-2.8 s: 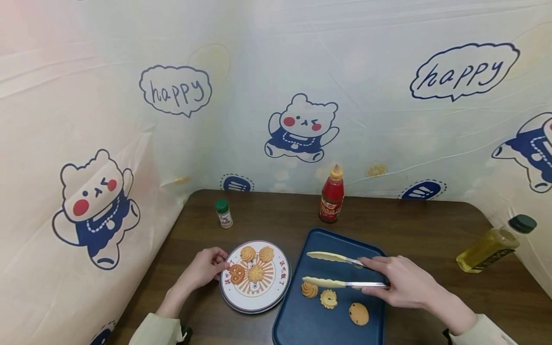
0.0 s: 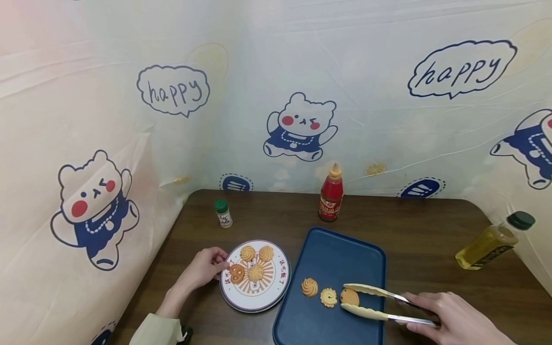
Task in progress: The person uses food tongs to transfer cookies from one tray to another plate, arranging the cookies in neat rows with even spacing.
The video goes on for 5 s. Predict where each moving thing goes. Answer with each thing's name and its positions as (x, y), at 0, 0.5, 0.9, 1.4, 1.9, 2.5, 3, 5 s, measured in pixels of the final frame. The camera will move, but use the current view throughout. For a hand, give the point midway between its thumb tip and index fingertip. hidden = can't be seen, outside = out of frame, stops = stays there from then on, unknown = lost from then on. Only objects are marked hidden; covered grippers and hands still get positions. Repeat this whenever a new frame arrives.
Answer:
metal tongs with yellow tips: (391, 307) (376, 291) (360, 280) (345, 270) (329, 266) (316, 265) stops
round chocolate chip cookie: (350, 298) (335, 284) (321, 276) (306, 269) (291, 265) (281, 266) (280, 269) (276, 271)
right hand: (398, 313) (380, 295) (363, 284) (345, 274) (328, 268) (315, 267) stops

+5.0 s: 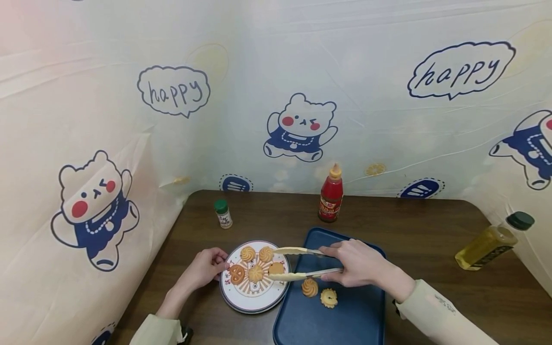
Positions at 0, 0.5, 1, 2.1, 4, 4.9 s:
metal tongs with yellow tips: (312, 265) (327, 265) (348, 278) (372, 302) (355, 290) (321, 280)
pale flower-shaped cookie: (329, 298) (329, 298) (329, 298) (329, 298) (313, 290) (280, 284)
right hand: (312, 266) (328, 269) (350, 282) (375, 305) (358, 293) (322, 281)

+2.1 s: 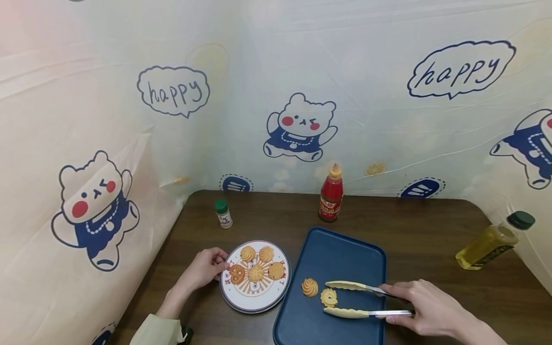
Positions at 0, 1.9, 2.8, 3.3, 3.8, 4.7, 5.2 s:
metal tongs with yellow tips: (372, 302) (355, 290) (321, 280) (304, 279) (290, 284) (279, 288) (279, 288)
pale flower-shaped cookie: (329, 298) (313, 290) (280, 284) (265, 286) (252, 291) (244, 295) (244, 295)
right hand: (375, 305) (358, 293) (321, 281) (304, 281) (289, 285) (280, 290) (280, 290)

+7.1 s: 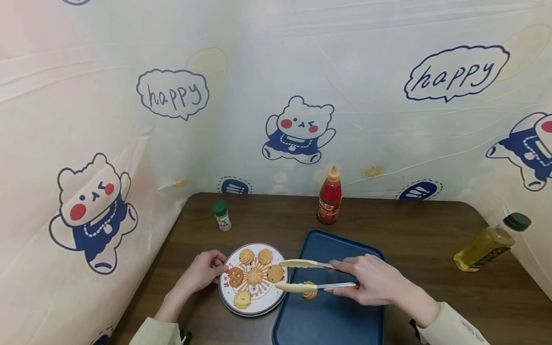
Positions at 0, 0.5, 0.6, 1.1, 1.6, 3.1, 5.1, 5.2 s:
metal tongs with yellow tips: (322, 276) (340, 285) (343, 286) (349, 292) (349, 293) (347, 287) (303, 286) (303, 286)
golden swirl cookie: (309, 290) (309, 290) (309, 290) (309, 290) (308, 289) (306, 284) (266, 292) (266, 292)
right hand: (322, 279) (343, 290) (345, 291) (351, 296) (351, 297) (349, 292) (303, 287) (303, 286)

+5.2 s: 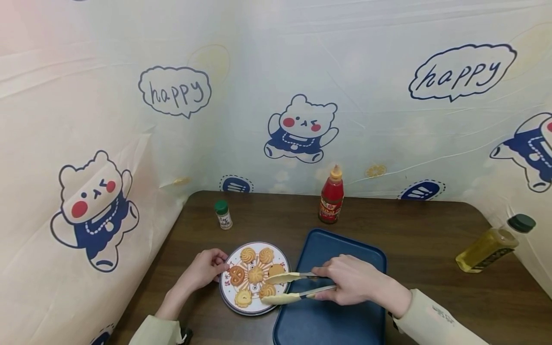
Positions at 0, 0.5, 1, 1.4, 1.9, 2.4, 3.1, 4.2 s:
metal tongs with yellow tips: (304, 286) (302, 286) (302, 286) (303, 283) (320, 266) (357, 249) (402, 246) (409, 259)
right hand: (304, 286) (302, 287) (302, 287) (304, 284) (323, 270) (358, 256) (399, 259) (410, 272)

